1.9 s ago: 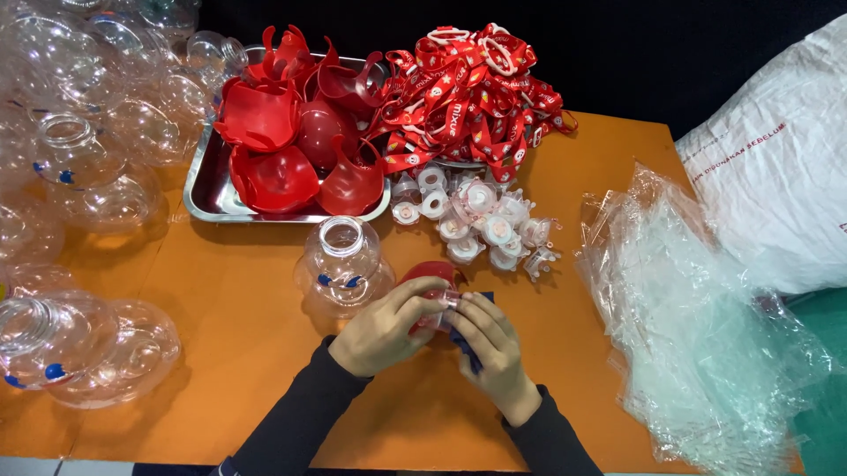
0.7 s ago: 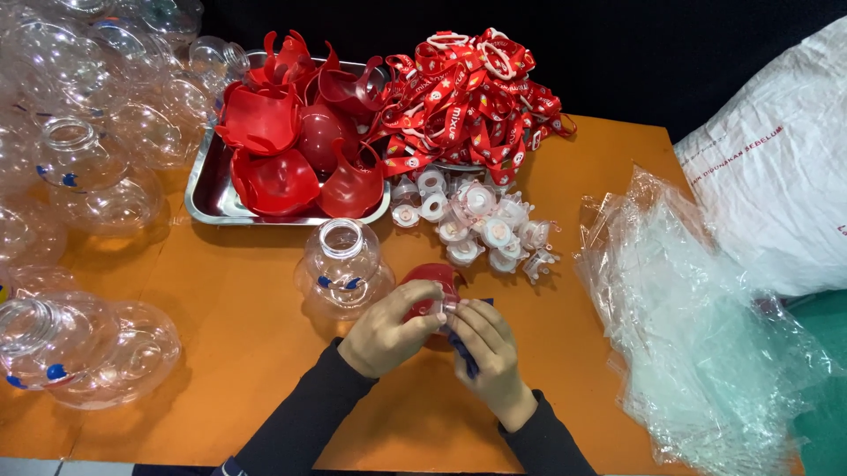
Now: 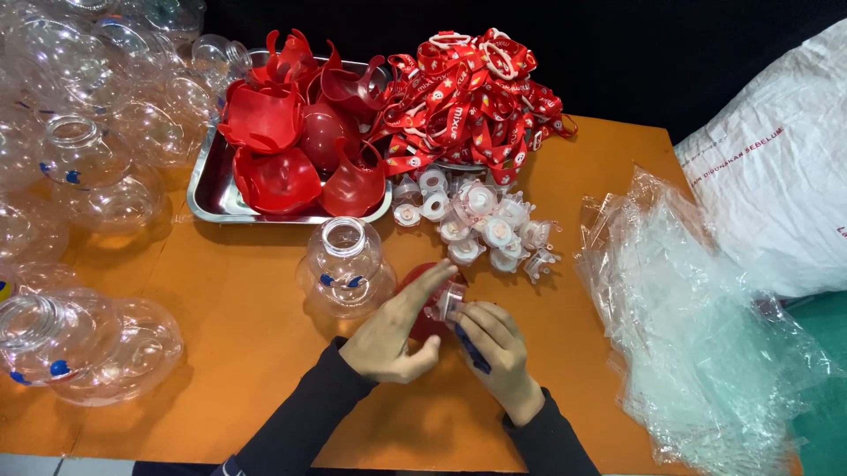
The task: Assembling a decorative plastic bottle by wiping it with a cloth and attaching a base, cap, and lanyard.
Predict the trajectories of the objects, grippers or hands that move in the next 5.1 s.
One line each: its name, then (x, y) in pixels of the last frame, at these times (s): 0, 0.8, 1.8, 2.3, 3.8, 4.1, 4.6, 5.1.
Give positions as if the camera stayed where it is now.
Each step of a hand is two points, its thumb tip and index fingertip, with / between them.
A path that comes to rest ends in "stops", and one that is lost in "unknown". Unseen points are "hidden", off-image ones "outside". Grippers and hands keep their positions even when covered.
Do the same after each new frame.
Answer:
clear pinkish cap with white insert: (449, 300) (438, 304) (443, 312) (446, 313) (441, 310) (441, 312) (432, 286) (435, 292)
navy blue cloth: (471, 346) (470, 345) (464, 349) (479, 332) (466, 323) (462, 324) (525, 290) (493, 304)
left hand: (432, 339)/(454, 266) (438, 311)/(449, 279) (435, 306)/(447, 300) (455, 331)/(456, 287) (438, 325)/(450, 284) (434, 326)/(451, 282) (443, 307)/(425, 257) (445, 312)/(433, 265)
right hand: (453, 327)/(455, 315) (459, 335)/(446, 325) (461, 335)/(438, 324) (473, 329)/(476, 313) (469, 331)/(443, 320) (463, 330)/(439, 314) (537, 308)/(526, 275) (480, 326)/(495, 287)

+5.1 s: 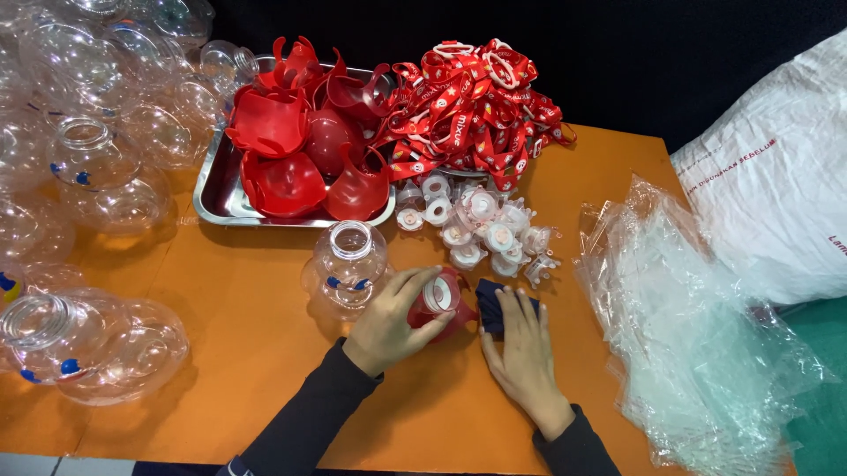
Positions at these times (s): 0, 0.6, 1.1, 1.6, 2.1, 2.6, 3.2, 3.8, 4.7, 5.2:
clear snowman-shaped bottle with blue eyes: (352, 272) (352, 272) (352, 272) (352, 272) (352, 272) (352, 272) (352, 272) (352, 272) (416, 330) (419, 337)
red curved plastic base: (441, 309) (441, 309) (441, 309) (455, 320) (409, 353) (412, 358) (414, 362) (456, 269) (465, 250) (415, 273)
clear pinkish cap with white insert: (441, 295) (438, 299) (505, 272) (506, 278) (459, 297) (446, 309) (450, 308) (450, 308) (450, 308) hidden
navy blue cloth: (500, 307) (512, 291) stops
left hand: (450, 315)/(439, 268) (451, 316)/(442, 268) (466, 339)/(450, 273) (446, 351)/(455, 291) (394, 377)/(396, 333) (410, 390)/(403, 340) (414, 391)/(411, 336) (363, 350)/(329, 310) (412, 367)/(404, 278) (417, 378)/(390, 273)
right hand: (482, 330)/(498, 291) (504, 305)/(497, 295) (490, 278)/(509, 241) (481, 285)/(512, 279) (443, 306)/(457, 276) (431, 321)/(450, 296) (491, 326)/(470, 318) (497, 277)/(495, 254) (495, 266)/(504, 254) (457, 276)/(453, 264)

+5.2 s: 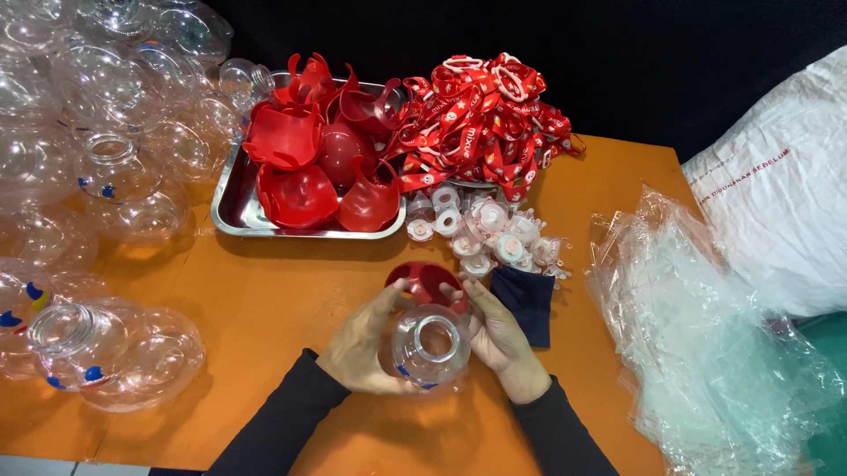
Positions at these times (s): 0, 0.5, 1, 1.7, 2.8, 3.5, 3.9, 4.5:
clear snowman-shaped bottle with blue eyes: (429, 348) (432, 352) (420, 330) (415, 322) (416, 320) stops
red curved plastic base: (425, 284) (419, 290) (391, 277) (402, 268) (406, 271) (416, 270) stops
left hand: (427, 389)/(401, 284) (426, 385)/(425, 305) (425, 362)/(401, 293) (422, 357)/(395, 285) (427, 355)/(392, 274) (426, 358)/(398, 289) (430, 349)/(386, 306) (426, 354)/(388, 296)
right hand: (467, 287)/(462, 274) (455, 291)/(441, 281) (472, 293)/(419, 291) (472, 294)/(428, 284) (474, 288)/(439, 304) stops

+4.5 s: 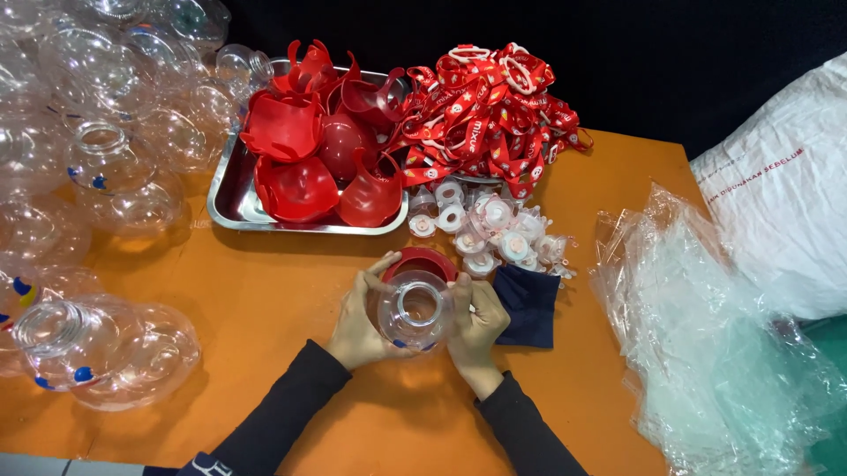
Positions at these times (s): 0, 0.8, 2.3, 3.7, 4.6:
red curved plastic base: (420, 266) (419, 274) (399, 300) (395, 304) (389, 307)
clear pinkish cap with white insert: hidden hidden (472, 318) (462, 270) (418, 281)
left hand: (428, 352)/(390, 292) (425, 338)/(384, 302) (426, 341)/(398, 261) (424, 349)/(390, 253) (445, 343)/(413, 266)
right hand: (463, 276)/(443, 296) (468, 281)/(452, 309) (472, 330)/(478, 279) (453, 290)/(457, 259) (419, 305)/(403, 269)

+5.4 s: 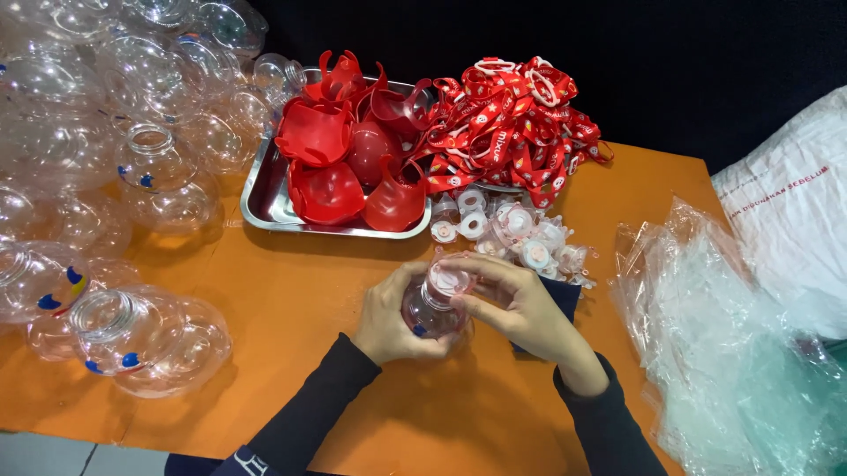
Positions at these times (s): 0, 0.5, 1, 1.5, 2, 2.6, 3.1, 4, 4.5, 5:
red curved plastic base: (416, 305) (415, 308) (415, 308) (414, 312) (414, 309) (413, 307) (412, 308) (454, 344) (453, 348) (452, 352)
clear pinkish cap with white insert: (449, 280) (449, 285) (448, 282) (445, 286) (446, 285) (444, 285) (442, 285) (472, 271) (479, 274) (475, 279)
left hand: (459, 342)/(437, 273) (463, 342)/(440, 268) (465, 341)/(438, 269) (466, 340)/(441, 269) (466, 341)/(441, 267) (462, 338)/(439, 265) (457, 337)/(437, 269) (465, 338)/(463, 260) (470, 338)/(470, 263) (469, 341)/(474, 269)
right hand: (453, 300)/(439, 261) (452, 310)/(435, 271) (452, 303)/(433, 267) (449, 311)/(437, 276) (455, 304)/(439, 274) (449, 308)/(438, 277) (453, 305)/(433, 276) (477, 292)/(462, 254) (480, 300)/(472, 261) (476, 304)/(464, 265)

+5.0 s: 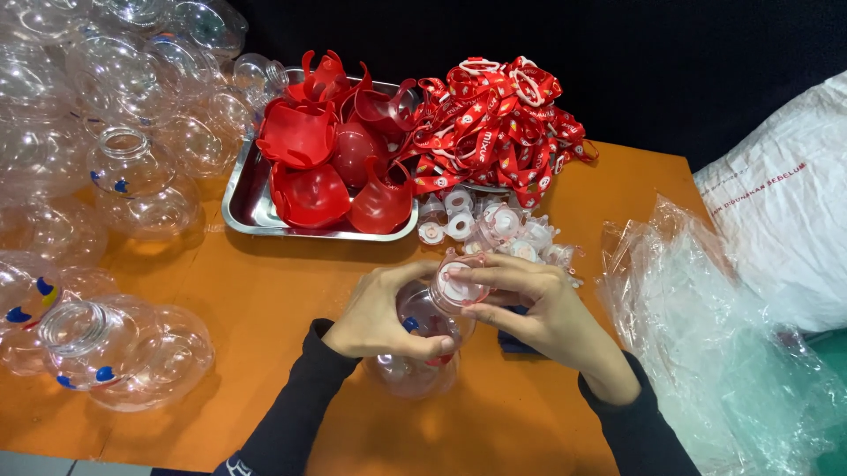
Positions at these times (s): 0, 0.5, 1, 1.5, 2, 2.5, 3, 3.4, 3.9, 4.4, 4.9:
left hand: (456, 346)/(460, 272) (452, 337)/(447, 260) (454, 343)/(444, 266) (450, 352)/(455, 279) (454, 347)/(446, 274) (450, 339)/(449, 265) (460, 353)/(458, 282) (454, 353)/(456, 281) (458, 357)/(455, 282) (462, 355)/(458, 271) (466, 356)/(459, 285)
right hand: (462, 308)/(450, 269) (463, 305)/(451, 269) (458, 305)/(454, 267) (456, 312)/(445, 273) (449, 311)/(439, 277) (444, 309)/(454, 266) (472, 306)/(467, 282) (455, 310)/(476, 288) (432, 300)/(487, 284) (418, 297)/(496, 300) (423, 285)/(501, 309)

